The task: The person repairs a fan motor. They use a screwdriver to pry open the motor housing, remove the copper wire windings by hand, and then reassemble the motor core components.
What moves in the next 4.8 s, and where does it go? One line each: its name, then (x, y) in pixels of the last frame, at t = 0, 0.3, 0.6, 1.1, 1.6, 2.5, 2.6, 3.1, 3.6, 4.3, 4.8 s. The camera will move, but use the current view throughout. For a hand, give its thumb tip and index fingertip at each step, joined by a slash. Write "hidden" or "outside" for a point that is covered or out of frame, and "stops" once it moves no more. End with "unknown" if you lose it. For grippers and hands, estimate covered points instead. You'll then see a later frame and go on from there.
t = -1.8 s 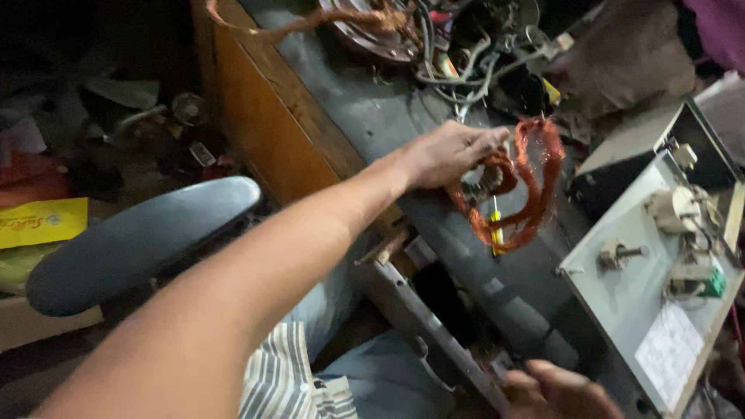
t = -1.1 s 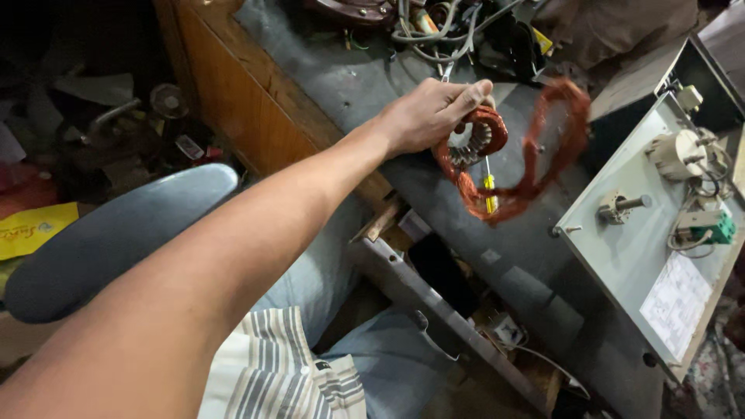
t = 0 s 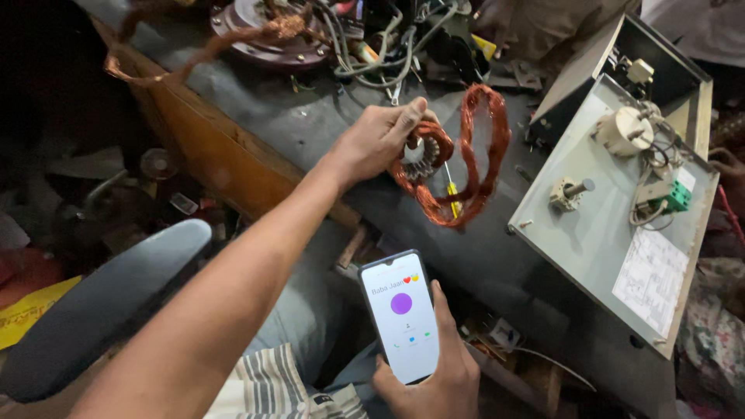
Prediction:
dark smartphone: (402, 317) (403, 319) (403, 318) (453, 304) (471, 293) (469, 295) (470, 295) (471, 296) (489, 326) (468, 332) (436, 303)
right hand: (386, 362)/(440, 276) (387, 362)/(442, 277) (389, 362)/(436, 277) (425, 345)/(493, 285) (440, 319)/(528, 265) (436, 319)/(517, 287) (435, 316)/(514, 288) (437, 315)/(502, 287) (474, 356)/(516, 305) (479, 367)/(474, 319) (453, 331)/(440, 303)

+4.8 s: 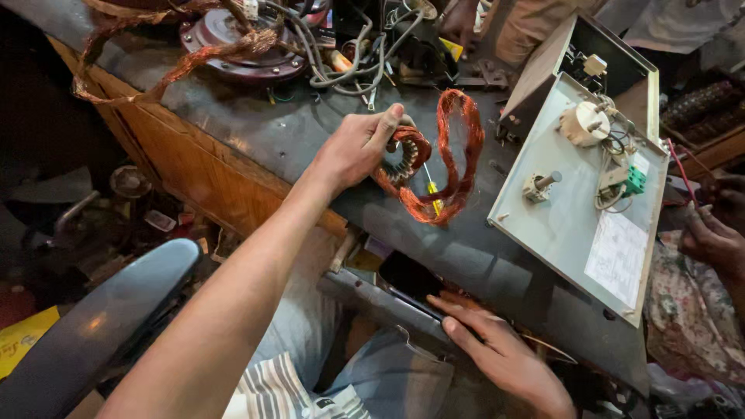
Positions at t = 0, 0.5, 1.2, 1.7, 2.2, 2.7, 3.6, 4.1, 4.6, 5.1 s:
dark smartphone: (428, 300) (415, 298) (418, 300) (400, 287) (391, 276) (391, 276) (393, 279) (390, 282) (386, 281) (376, 293)
wooden drawer with grey front: (413, 320) (421, 328) (435, 328) (424, 325) (408, 323) stops
right hand: (446, 326)/(432, 299) (425, 321)/(421, 301) (435, 328)/(444, 302) (430, 316)/(449, 292) (429, 310)/(452, 289) (428, 309)/(449, 288) (421, 313)/(417, 294) (412, 324)/(413, 305) (410, 327)/(416, 306) (405, 339)/(412, 323)

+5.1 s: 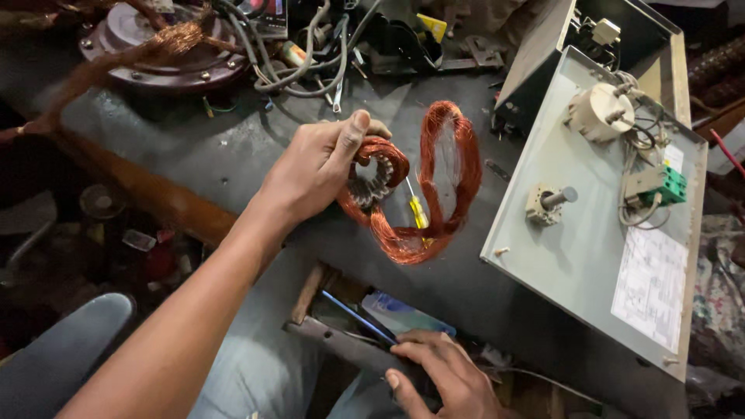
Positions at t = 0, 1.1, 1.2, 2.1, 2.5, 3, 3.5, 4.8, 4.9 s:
motor stator with copper windings: (370, 172) (380, 191) (379, 185) (364, 178) (382, 170) (378, 172) (354, 163) (379, 177) (379, 178)
left hand: (364, 117)/(380, 131) (389, 174)/(400, 153) (388, 170)/(399, 148) (363, 122)/(378, 139) (358, 182)/(351, 137) (346, 194)/(346, 188) (298, 160)/(312, 179) (283, 266)/(287, 295) (292, 286)/(293, 319)
right hand: (394, 374)/(402, 352) (397, 341)/(403, 319) (396, 310)/(400, 288) (386, 223)/(398, 190) (381, 225)/(396, 189) (383, 212)/(397, 185) (387, 153)/(390, 135) (406, 272)/(393, 245) (402, 276)/(390, 250)

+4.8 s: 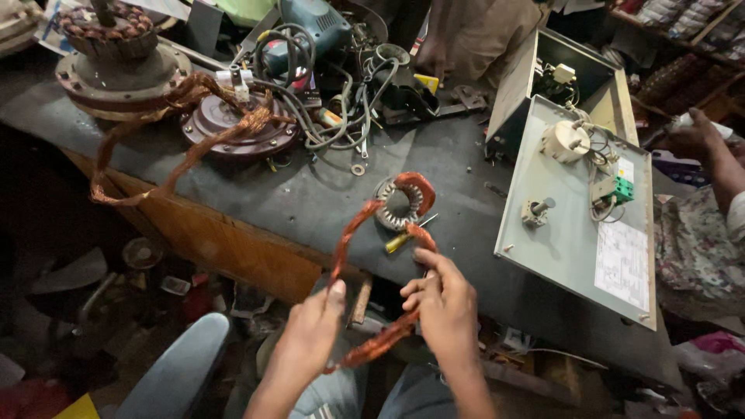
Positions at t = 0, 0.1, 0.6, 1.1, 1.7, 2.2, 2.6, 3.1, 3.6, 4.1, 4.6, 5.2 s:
motor stator with copper windings: (400, 201) (401, 202) (406, 200) (394, 218) (375, 216) (371, 220) (358, 199) (370, 200) (367, 205) (380, 206) stops
yellow-handled screwdriver: (405, 237) (405, 237) (405, 237) (405, 237) (405, 237) (405, 237) (405, 237) (397, 248) (448, 244) (419, 260) (416, 263) (396, 265)
wooden drawer with grey front: (471, 355) (471, 355) (471, 355) (471, 355) (479, 372) (453, 346) (467, 344) stops
left hand: (337, 274)/(337, 299) (343, 290)/(342, 319) (380, 192)/(365, 170) (409, 229)/(398, 192) (389, 229)/(367, 188) (388, 239)/(380, 196) (374, 198)/(359, 174) (373, 201)/(373, 163) (379, 200)/(377, 177) (371, 207)/(389, 174) (358, 214)/(382, 174) (362, 194)/(370, 186)
right hand: (428, 272)/(415, 253) (427, 274)/(415, 255) (422, 280)/(421, 250) (423, 299)/(417, 270) (459, 317)/(460, 308) (452, 290)/(452, 286) (453, 258)/(446, 255) (426, 262)/(408, 235) (435, 252)/(451, 231) (410, 262)/(424, 245) (405, 256)/(422, 257) (392, 264)/(412, 261)

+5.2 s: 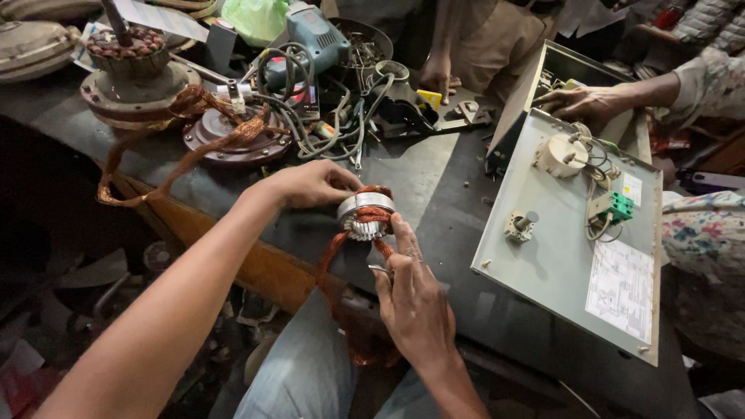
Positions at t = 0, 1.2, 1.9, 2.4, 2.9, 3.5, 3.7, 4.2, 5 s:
motor stator with copper windings: (367, 213) (368, 216) (369, 218) (364, 218) (363, 221) (363, 220) (364, 218) (366, 220) (368, 246)
yellow-handled screwdriver: (382, 270) (380, 275) (381, 273) (378, 277) (377, 277) (378, 277) (378, 274) (388, 281) (400, 271)
left hand: (357, 201)/(367, 193) (347, 212)/(367, 207) (347, 217)/(362, 205) (347, 211)/(358, 209) (347, 207)/(366, 205) (348, 206)/(369, 204) (343, 205)/(371, 205) (373, 183)/(373, 189) (384, 269)/(336, 204)
right hand: (377, 269)/(395, 266) (376, 272)/(396, 271) (373, 272)/(393, 272) (369, 273)/(392, 272) (368, 273)/(391, 272) (367, 274)/(392, 272) (366, 273)/(393, 270) (376, 271)/(396, 270) (394, 273)/(403, 264)

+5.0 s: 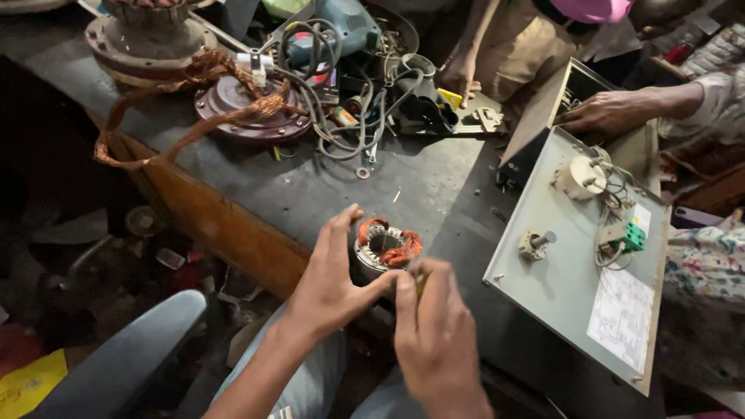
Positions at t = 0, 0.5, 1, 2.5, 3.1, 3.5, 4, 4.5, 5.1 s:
yellow-handled screwdriver: (417, 279) (406, 245) (401, 242) hidden (415, 277) (447, 306) (450, 303) (445, 295) (441, 294)
left hand: (396, 274)/(354, 202) (398, 280)/(357, 204) (394, 279)/(360, 207) (390, 276)/(362, 192) (352, 243)/(361, 228) (367, 244)/(370, 239) (379, 335)/(381, 323) (410, 277)/(398, 246) (399, 212)/(376, 221)
right hand: (410, 281)/(418, 272) (401, 249)/(403, 234) (395, 244)/(399, 233) (398, 230)/(392, 208) (415, 286)/(423, 271) (442, 310)/(453, 295) (449, 308)/(458, 293) (443, 303)/(451, 288) (441, 303)/(448, 287)

